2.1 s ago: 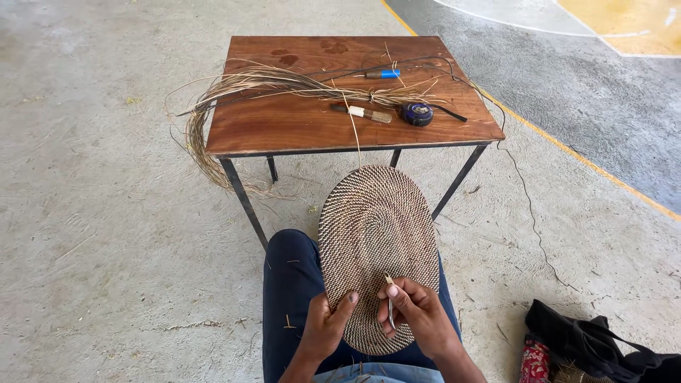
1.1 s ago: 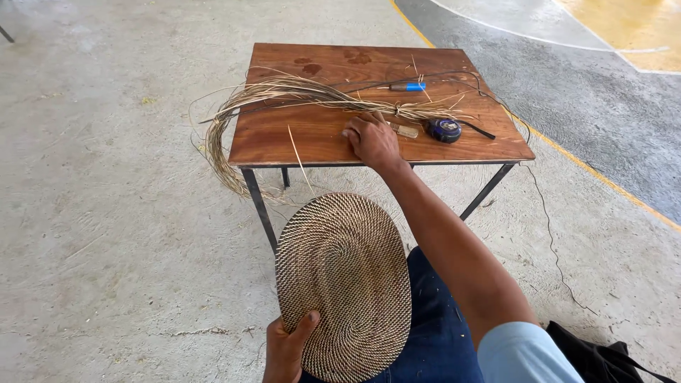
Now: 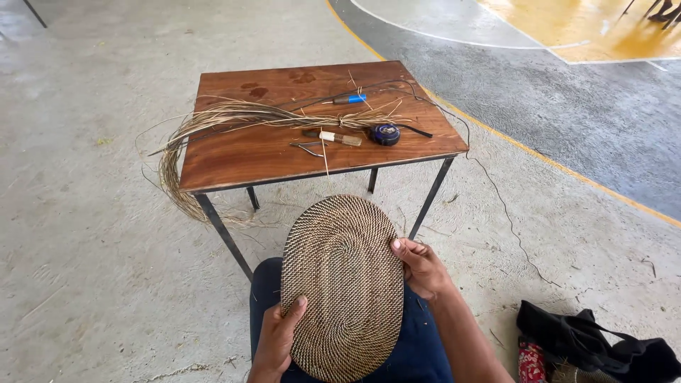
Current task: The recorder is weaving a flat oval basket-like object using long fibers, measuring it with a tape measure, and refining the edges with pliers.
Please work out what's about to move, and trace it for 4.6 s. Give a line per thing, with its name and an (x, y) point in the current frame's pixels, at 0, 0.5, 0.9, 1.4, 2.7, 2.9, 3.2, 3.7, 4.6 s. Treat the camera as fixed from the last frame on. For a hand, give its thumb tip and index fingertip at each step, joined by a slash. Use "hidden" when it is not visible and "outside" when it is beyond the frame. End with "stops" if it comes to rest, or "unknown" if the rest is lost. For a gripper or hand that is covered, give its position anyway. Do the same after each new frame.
oval woven mat: (343, 285) (353, 296) (361, 293) (354, 275) (361, 267) (366, 270) (367, 286) (367, 289) (369, 279)
left hand: (299, 298)/(301, 316) (305, 301)/(301, 326) (303, 280)/(316, 287) (306, 261)/(313, 264) (286, 283)/(299, 277) (295, 274)/(291, 257) (359, 261)/(362, 254) (358, 269)/(356, 271) (362, 273)/(368, 265)
right hand: (395, 242)/(387, 249) (405, 256)/(396, 261) (417, 260)/(405, 261) (410, 270)/(400, 271) (441, 261)/(429, 258) (445, 263)/(433, 258) (432, 263)/(420, 261) (433, 264)/(420, 259) (418, 276)/(409, 264)

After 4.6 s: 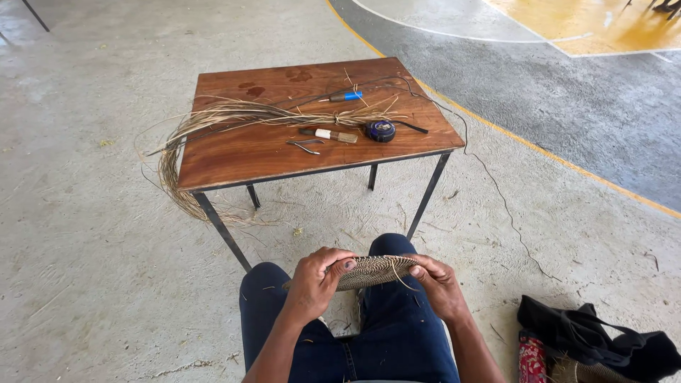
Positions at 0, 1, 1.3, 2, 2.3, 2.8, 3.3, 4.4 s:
oval woven mat: (360, 272) (357, 283) (351, 286) (323, 296) (351, 318) (359, 318) (355, 291) (355, 291)
wooden-handled knife with white band: (329, 134) (329, 134) (329, 134) (329, 134) (322, 134) (328, 135) (372, 84) (435, 62)
left hand: (353, 266)/(360, 259) (382, 270)/(380, 263) (384, 274)/(381, 270) (331, 212)/(331, 220) (372, 246)/(366, 250) (379, 261)/(371, 258) (323, 188)/(324, 188) (297, 105)/(297, 104)
right hand: (411, 269)/(403, 258) (383, 280)/(390, 258) (399, 268)/(397, 265) (426, 182)/(422, 183) (343, 148)/(337, 141) (333, 143)/(333, 130) (378, 97)/(378, 86) (427, 66)/(426, 68)

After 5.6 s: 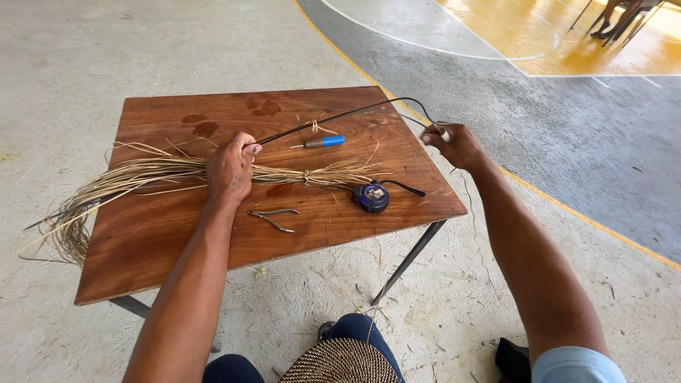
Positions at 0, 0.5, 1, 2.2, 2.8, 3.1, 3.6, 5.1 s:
wooden-handled knife with white band: (444, 134) (538, 176) (645, 223) (487, 196) (507, 191) (526, 191) (572, 271) outside
tied bundle of pale fibers: (165, 169) (165, 169) (189, 162) (271, 160) (278, 155) (274, 150) (269, 142) (277, 294)
long dark fiber strand: (436, 124) (529, 159) (632, 197) (473, 180) (491, 177) (506, 174) (524, 213) (219, 382)
left hand: (257, 143)/(252, 145) (251, 152)/(252, 152) (287, 137)/(286, 143) (243, 127)/(245, 132) (255, 129)/(227, 162) (251, 126)/(219, 155) (228, 103)/(206, 139) outside

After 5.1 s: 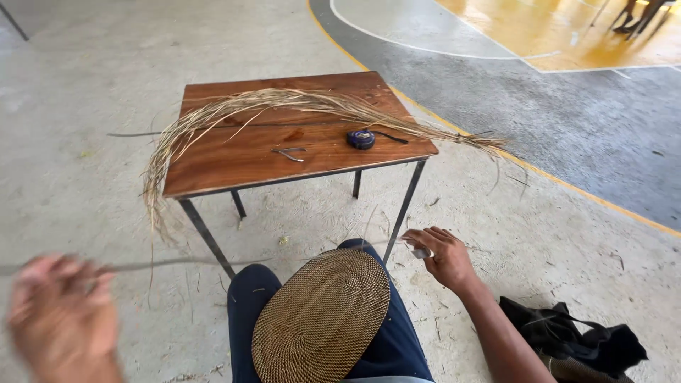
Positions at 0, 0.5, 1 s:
wooden-handled knife with white band: (424, 253) (475, 287) (397, 304)
long dark fiber strand: (245, 262) (403, 302) (237, 382)
right hand: (422, 251)/(407, 235) (471, 285)/(456, 272) (402, 293)/(383, 284)

